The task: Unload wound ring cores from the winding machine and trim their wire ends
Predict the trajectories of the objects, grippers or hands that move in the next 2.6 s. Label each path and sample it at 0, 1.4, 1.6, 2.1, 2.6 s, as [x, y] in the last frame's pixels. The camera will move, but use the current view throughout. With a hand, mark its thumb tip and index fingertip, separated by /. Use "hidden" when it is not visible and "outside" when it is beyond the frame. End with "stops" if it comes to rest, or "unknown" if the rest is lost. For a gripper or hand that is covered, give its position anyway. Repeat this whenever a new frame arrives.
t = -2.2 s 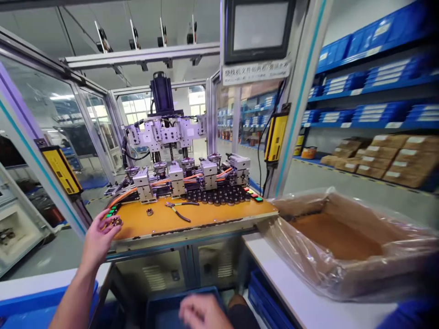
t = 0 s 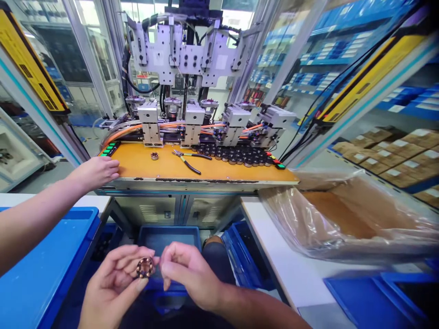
copper-wound ring core: [145, 268] [151, 285] [148, 280] [150, 281] [147, 282]
left hand: [140, 275]/[135, 251] [157, 295]/[153, 269] [149, 288]/[145, 268] [148, 294]/[152, 275] [145, 294]/[145, 266]
right hand: [159, 266]/[165, 266] [147, 272]/[153, 266] [158, 265]/[163, 264] [158, 278]/[158, 275] [157, 295]/[159, 280]

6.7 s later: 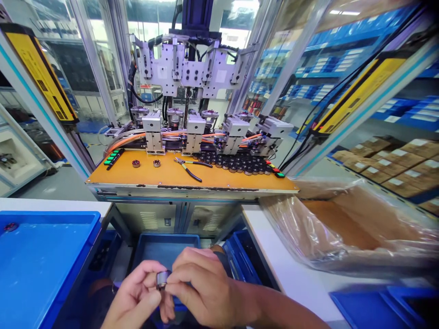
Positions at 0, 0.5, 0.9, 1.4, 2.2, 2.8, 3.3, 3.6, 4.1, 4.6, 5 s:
copper-wound ring core: [162, 280] [158, 275] [155, 275] [160, 271] [160, 271] [156, 270] [154, 277] [147, 274] [129, 265] [130, 263] [136, 264]
green and black wire cutters: [189, 167] [189, 167] [189, 167] [189, 167] [189, 167] [189, 167] [189, 167] [189, 167] [187, 170] [199, 230] [174, 298]
left hand: [159, 290]/[166, 275] [154, 286]/[149, 269] [153, 287]/[148, 280] [142, 277]/[148, 269] [162, 283]/[161, 261] [155, 279]/[158, 265] [148, 292]/[154, 274] [142, 292]/[150, 278] [126, 282]/[128, 267] [127, 279]/[128, 266] [133, 281]/[133, 268]
right hand: [170, 287]/[173, 288] [170, 270]/[172, 277] [160, 295]/[167, 290] [159, 303]/[157, 270] [169, 285]/[169, 266] [176, 264]/[178, 271] [165, 274]/[175, 273] [168, 214]/[170, 214] [181, 180]/[191, 172] [200, 246]/[190, 224] outside/[160, 279]

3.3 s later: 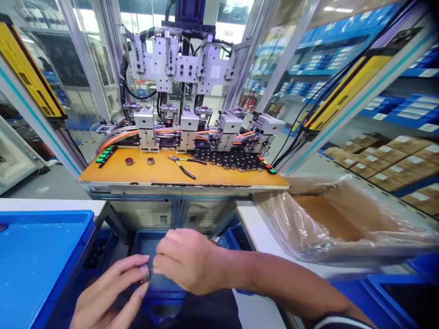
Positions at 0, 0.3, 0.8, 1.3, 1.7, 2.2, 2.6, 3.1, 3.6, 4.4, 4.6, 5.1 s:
copper-wound ring core: [144, 275] [138, 272] [119, 263] [121, 261] [126, 263] [128, 264] [128, 265] [129, 267] [132, 273] stops
green and black wire cutters: [184, 164] [184, 164] [180, 167] [189, 227] [164, 294] [161, 291] [160, 291] [168, 281] [167, 296] [163, 300] stops
left hand: [139, 290]/[145, 271] [133, 289]/[140, 276] [117, 281]/[119, 266] [118, 278]/[118, 265] [124, 280]/[124, 267] [125, 283]/[127, 270] [125, 284]/[126, 270] [124, 285]/[124, 275] [121, 290]/[105, 275] [119, 294]/[108, 278] stops
right hand: [155, 272]/[165, 269] [159, 212]/[162, 212] [174, 177]/[184, 169] [192, 242]/[182, 221] outside/[151, 276] outside/[147, 279] [173, 328]/[162, 319] [173, 325]/[152, 279] outside/[150, 295] outside/[152, 318] outside/[149, 317] outside/[161, 325]

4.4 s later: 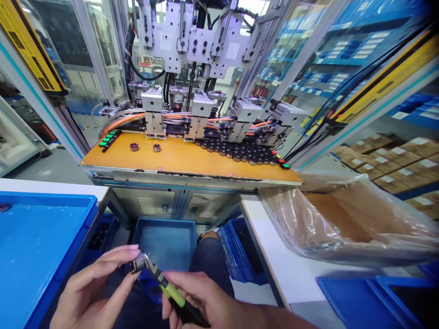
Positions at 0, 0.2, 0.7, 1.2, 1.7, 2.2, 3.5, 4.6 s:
green and black wire cutters: [171, 291] [172, 290] [172, 291] [172, 290] [174, 283] [188, 266] [173, 292] [173, 290]
left hand: [125, 280]/[114, 265] [125, 281]/[114, 266] [126, 280]/[114, 264] [127, 281]/[115, 264] [129, 277]/[120, 264] [134, 270]/[138, 261] [128, 278]/[120, 258] [131, 275]/[129, 258]
right hand: outside/[158, 305] outside/[155, 305] outside/[167, 314] outside/[168, 312] [186, 319]/[178, 310] [190, 302]/[178, 275] outside/[170, 315] outside/[171, 314]

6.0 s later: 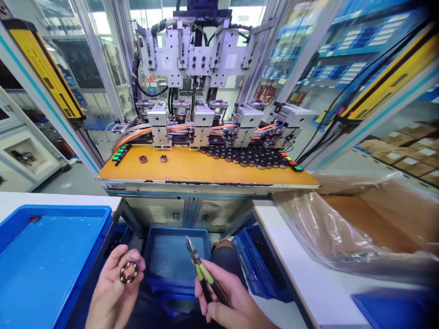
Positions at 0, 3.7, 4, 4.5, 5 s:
copper-wound ring core: [129, 271] [44, 181] stops
green and black wire cutters: [202, 271] [187, 153] [190, 150] [180, 130] [184, 130]
left hand: [116, 272]/[120, 248] [111, 205]/[107, 214] [136, 180]/[135, 191] [184, 127]/[190, 141] [174, 115]/[191, 123]
right hand: [205, 310]/[189, 259] [189, 158]/[190, 148] [195, 153]/[192, 143] [182, 141]/[182, 121] [195, 126]/[179, 137]

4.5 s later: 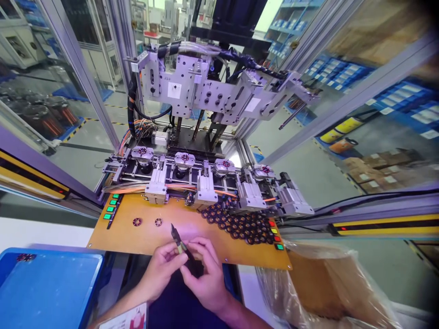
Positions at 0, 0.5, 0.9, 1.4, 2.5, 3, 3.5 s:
green and black wire cutters: [183, 249] [188, 261] [205, 250] [229, 231] [216, 236] [215, 238] [210, 233]
left hand: [188, 255]/[192, 247] [180, 267]/[196, 259] [159, 261]/[161, 250] [140, 244]/[138, 239] [135, 238]/[128, 232] [137, 243]/[135, 237] [143, 245]/[138, 245]
right hand: [184, 264]/[186, 246] [200, 256]/[182, 286] [218, 262]/[197, 254] [245, 241]/[222, 223] [232, 246]/[205, 234] [231, 249]/[205, 238] [226, 243]/[200, 234]

